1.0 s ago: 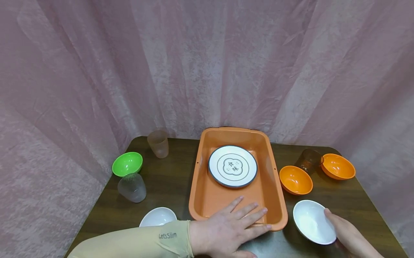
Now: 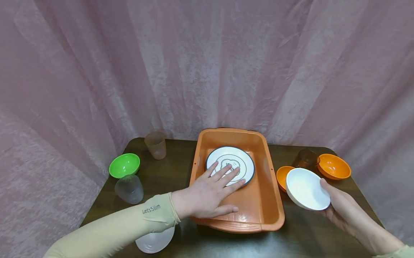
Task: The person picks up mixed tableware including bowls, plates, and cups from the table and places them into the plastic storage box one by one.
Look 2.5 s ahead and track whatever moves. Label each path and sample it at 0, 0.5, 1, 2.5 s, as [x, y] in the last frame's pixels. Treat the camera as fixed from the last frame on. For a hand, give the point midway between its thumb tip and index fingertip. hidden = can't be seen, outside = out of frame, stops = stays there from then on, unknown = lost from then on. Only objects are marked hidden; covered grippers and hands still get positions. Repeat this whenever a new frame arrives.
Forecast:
white bowl: [308, 189] [283, 174] [252, 165] [236, 162]
left hand: [239, 194] [222, 172] [205, 166] [222, 153]
right hand: [315, 181] [287, 163] [256, 154] [241, 152]

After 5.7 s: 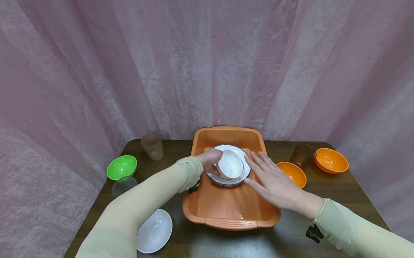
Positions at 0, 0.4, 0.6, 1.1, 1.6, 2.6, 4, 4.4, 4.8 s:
left hand: [219, 153] [220, 158] [218, 157] [218, 156] [217, 157] [217, 144] unknown

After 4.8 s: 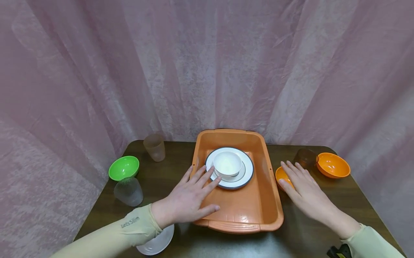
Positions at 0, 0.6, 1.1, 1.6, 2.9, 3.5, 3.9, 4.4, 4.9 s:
orange bowl: [283, 176] [283, 176] [283, 176] [283, 176] [287, 179] [288, 178] [289, 178] [290, 178] [295, 176]
right hand: [278, 171] [306, 169] [307, 174] [306, 176] [302, 177] [303, 177] [303, 177] [306, 175] [312, 172]

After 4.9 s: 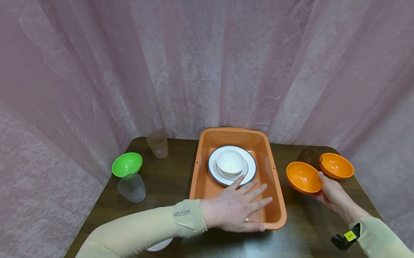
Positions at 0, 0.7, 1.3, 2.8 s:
orange bowl: [304, 178] [308, 170] [300, 166] [240, 160]
right hand: [316, 172] [319, 164] [309, 159] [246, 151]

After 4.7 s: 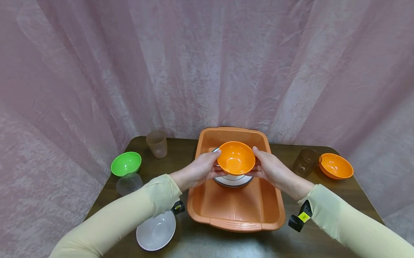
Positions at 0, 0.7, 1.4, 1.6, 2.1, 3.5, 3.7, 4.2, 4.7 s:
orange bowl: [235, 158] [225, 150] [231, 156] [231, 156] [229, 159] stops
left hand: [222, 152] [214, 145] [222, 148] [221, 149] [219, 149] [219, 147] [216, 138] [226, 158] [214, 186]
right hand: [246, 150] [259, 155] [246, 174] [246, 175] unknown

